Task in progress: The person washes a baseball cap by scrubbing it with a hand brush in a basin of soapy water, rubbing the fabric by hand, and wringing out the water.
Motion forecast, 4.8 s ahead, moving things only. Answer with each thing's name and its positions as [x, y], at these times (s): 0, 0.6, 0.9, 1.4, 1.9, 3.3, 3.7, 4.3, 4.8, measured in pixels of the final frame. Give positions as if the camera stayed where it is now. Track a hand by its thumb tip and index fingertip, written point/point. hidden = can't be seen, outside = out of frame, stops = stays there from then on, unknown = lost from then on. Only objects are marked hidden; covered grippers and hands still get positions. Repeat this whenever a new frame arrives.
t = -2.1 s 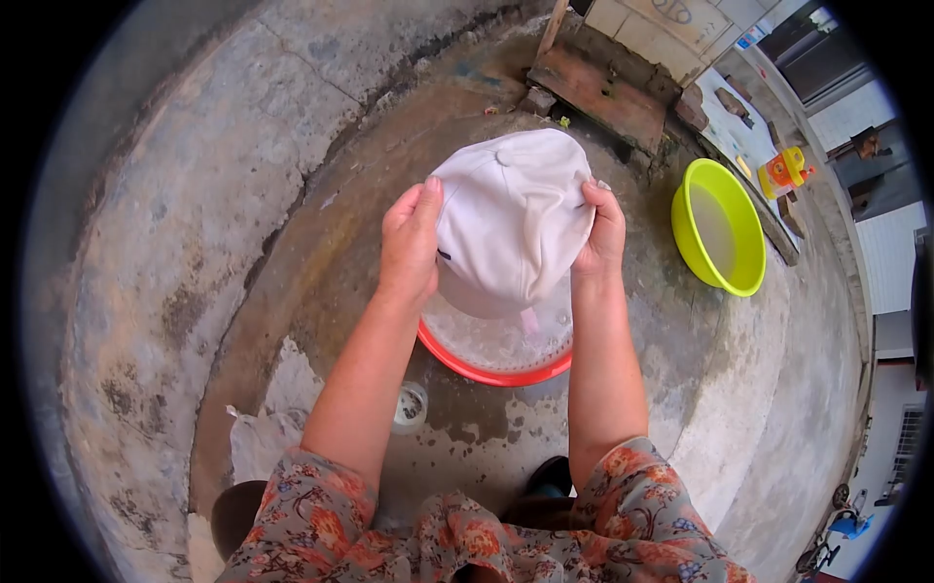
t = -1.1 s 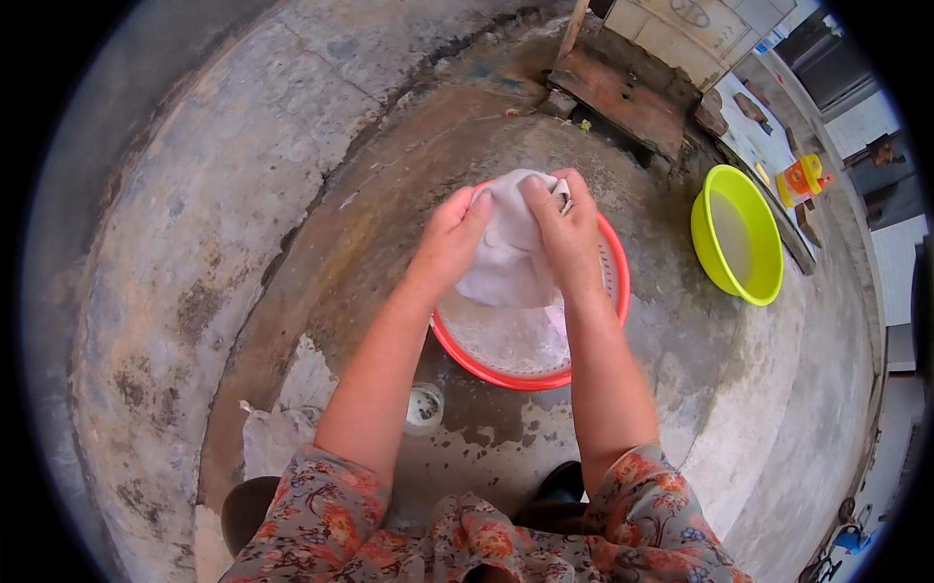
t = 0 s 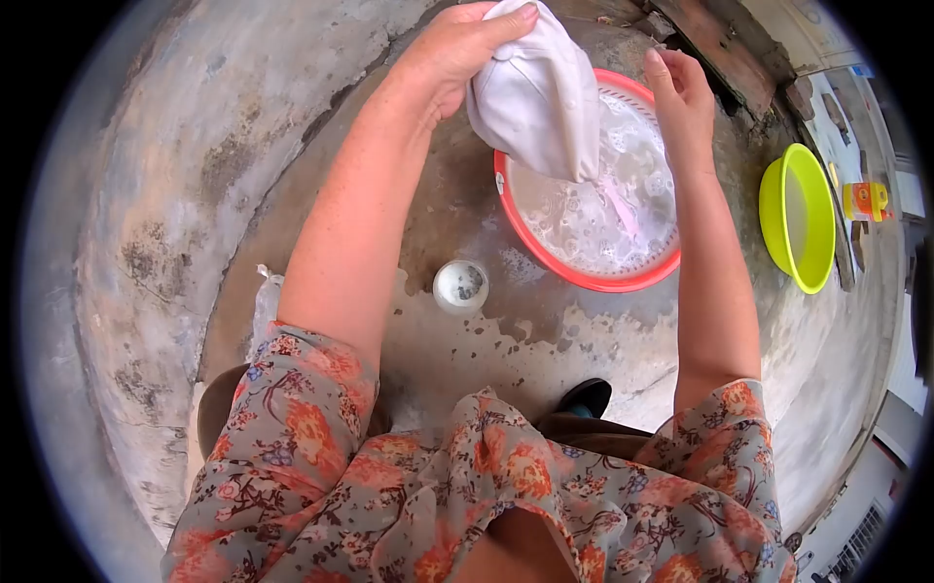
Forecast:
white baseball cap: [537, 95] [464, 32] [479, 43] [494, 44] [495, 50] [499, 35] [542, 117] [561, 96] [554, 71]
left hand: [537, 7]/[547, 20] outside outside outside outside [485, 2]/[513, 18] [534, 46]/[557, 60] [501, 15]/[557, 34] outside/[522, 12]
right hand: [637, 67]/[631, 76] [468, 318]/[459, 300] [459, 304]/[454, 293] [457, 313]/[457, 302] [549, 128]/[526, 126] [497, 27]/[517, 49] [555, 18]/[571, 49] [638, 27]/[614, 30] outside/[578, 19]

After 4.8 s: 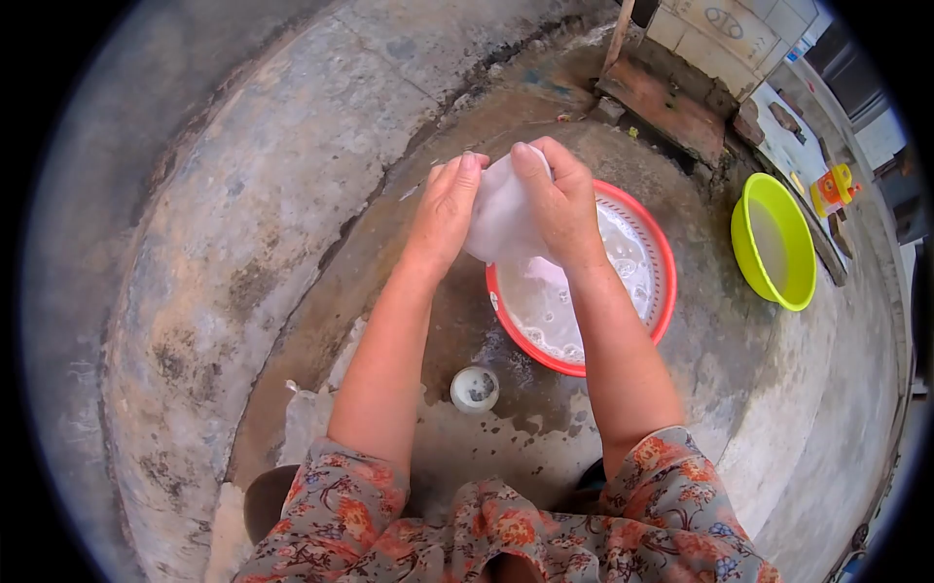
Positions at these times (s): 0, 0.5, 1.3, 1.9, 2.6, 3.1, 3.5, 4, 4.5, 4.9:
white baseball cap: [505, 213] [507, 260] [515, 236] [523, 271] [504, 240] [518, 288] [500, 300] [505, 289] [522, 236] [501, 292]
left hand: [467, 155]/[475, 160] [465, 172]/[489, 180] [452, 189]/[474, 199] [460, 191]/[482, 205] [464, 188]/[480, 199] [479, 197]/[502, 208] [462, 187]/[480, 209] [496, 190]/[512, 201] [508, 180]/[509, 180] [472, 175]/[490, 200]
right hand: [515, 149]/[513, 165] [471, 157]/[493, 177] [469, 189]/[486, 206] [466, 192]/[482, 210] [446, 210]/[471, 220] [480, 184]/[497, 201] [468, 196]/[488, 206] [511, 165]/[521, 185] [566, 139]/[545, 155] [470, 191]/[491, 196]

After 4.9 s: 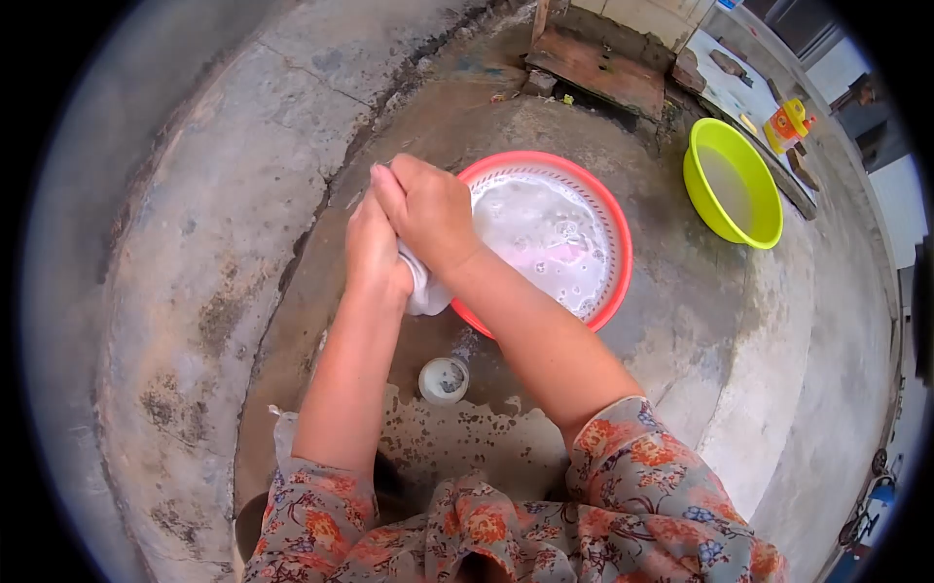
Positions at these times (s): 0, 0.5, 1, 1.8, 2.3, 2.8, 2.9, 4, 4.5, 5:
white baseball cap: [420, 277] [410, 255] [425, 270] [429, 281] [428, 224] [427, 231] [428, 240] [413, 233] [413, 193] [407, 178]
left hand: [372, 169]/[392, 190] [358, 185]/[376, 187] [392, 187]/[409, 187] [374, 192]/[390, 192] [379, 191]/[397, 193] [373, 160]/[385, 177] [374, 159]/[385, 177] [337, 155]/[358, 163] [347, 145]/[363, 151] [358, 149]/[367, 158]
right hand: [370, 185]/[392, 186] [340, 214]/[369, 217] [377, 180]/[404, 187] [361, 199]/[387, 203] [394, 162]/[420, 174] [412, 151]/[421, 162] [390, 180]/[412, 175] [383, 195]/[401, 185] [438, 132]/[436, 135] [454, 121]/[450, 119]

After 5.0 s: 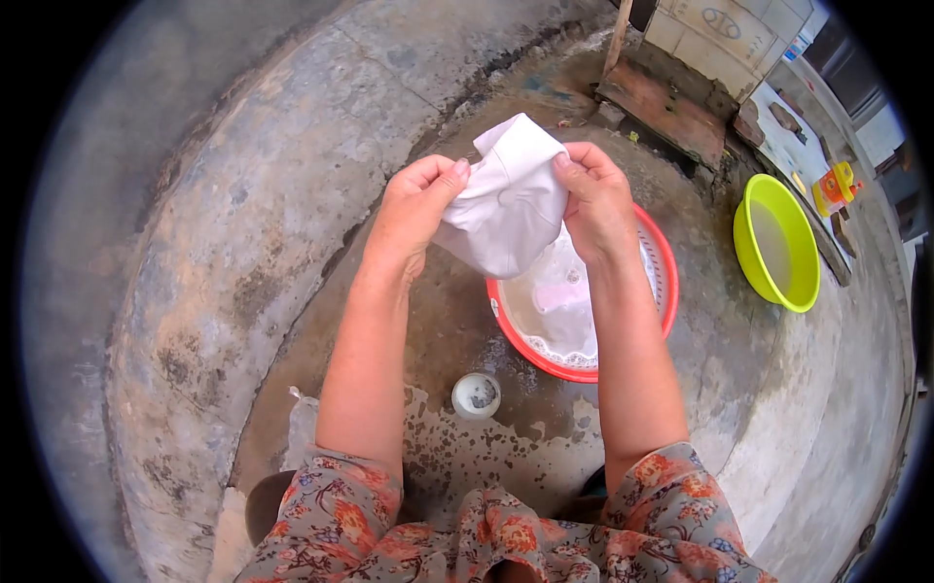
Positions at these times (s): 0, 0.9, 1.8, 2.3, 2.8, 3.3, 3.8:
white baseball cap: [505, 198] [522, 243] [526, 258] [532, 283] [502, 264] [503, 265] [520, 293]
left hand: [461, 158]/[468, 169] [470, 173]/[496, 180] [464, 179]/[484, 194] [498, 185]/[522, 198] [483, 182]/[503, 190] [471, 178]/[502, 187] [490, 192]/[514, 197]
right hand: [559, 152]/[556, 148] [477, 167]/[496, 187] [455, 204]/[473, 209] [523, 171]/[533, 202] [598, 235]/[597, 240] [589, 275]/[584, 282] [504, 198]/[504, 187]

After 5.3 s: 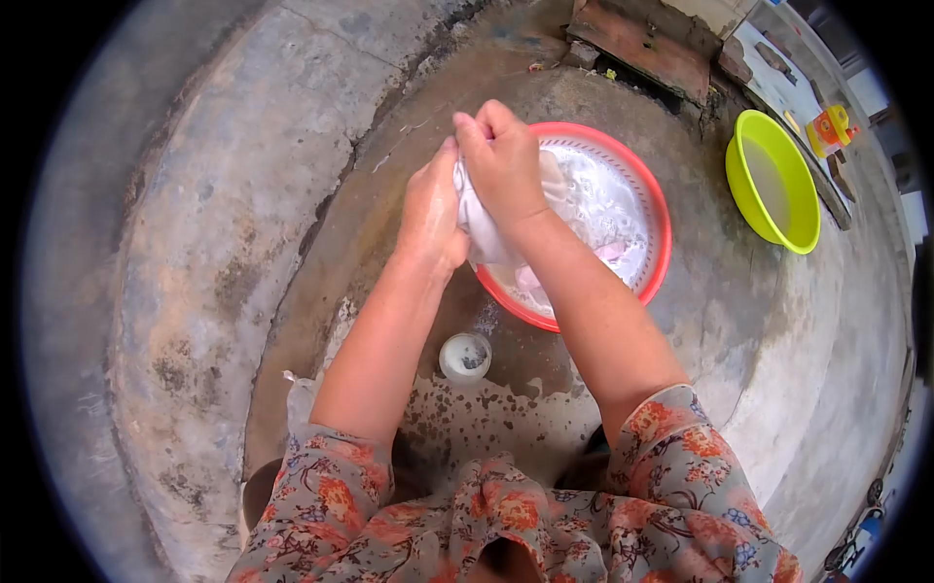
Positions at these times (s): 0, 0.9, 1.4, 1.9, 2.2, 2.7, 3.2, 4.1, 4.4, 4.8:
white baseball cap: [486, 216] [505, 208] [454, 242] [511, 167] [476, 218] [501, 195] [479, 198] [537, 182] [500, 249] [578, 201]
left hand: [460, 135]/[489, 145] [406, 143]/[433, 150] [432, 145]/[463, 154] [401, 144]/[434, 147] [421, 130]/[447, 147] [410, 139]/[432, 148] [449, 138]/[469, 143] [441, 130]/[477, 137] [450, 140]/[486, 142] [542, 147]/[579, 149]
right hand: [468, 117]/[482, 127] [397, 164]/[427, 162] [426, 139]/[459, 154] [399, 172]/[425, 174] [427, 138]/[453, 151] [401, 168]/[429, 171] [435, 137]/[463, 148] [427, 135]/[460, 151] [433, 145]/[464, 155] [557, 99]/[582, 120]

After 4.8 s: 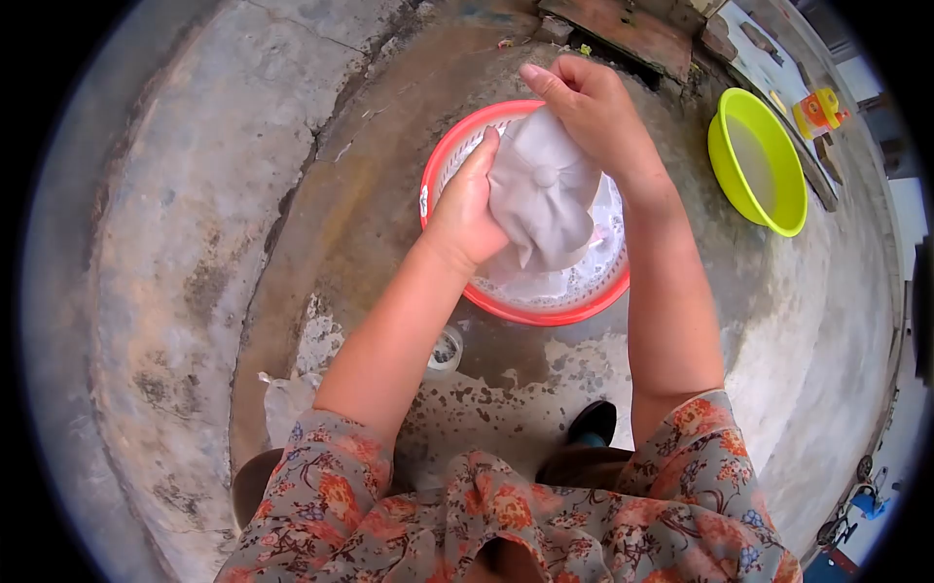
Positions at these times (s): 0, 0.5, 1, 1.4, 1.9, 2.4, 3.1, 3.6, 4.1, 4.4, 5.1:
white baseball cap: [543, 189] [531, 247] [537, 231] [552, 219] [540, 219] [519, 219] [489, 235] [535, 212] [543, 219] [532, 223] [491, 204]
left hand: [501, 130]/[544, 131] [469, 204]/[473, 209] [466, 175]/[485, 177] [476, 158]/[496, 158] [467, 156]/[489, 160] [474, 162]/[494, 167] [464, 185]/[477, 188] [466, 150]/[486, 151] [474, 147]/[503, 148] [468, 148]/[491, 157] [467, 163]/[485, 169]
right hand: [518, 76]/[547, 99] [497, 214]/[499, 194] [466, 197]/[476, 196] [475, 167]/[487, 171] [481, 156]/[489, 164] [499, 149]/[504, 162] [501, 199]/[503, 192] [478, 149]/[487, 156] [481, 152]/[492, 159] [489, 149]/[494, 160] [520, 157]/[524, 156]

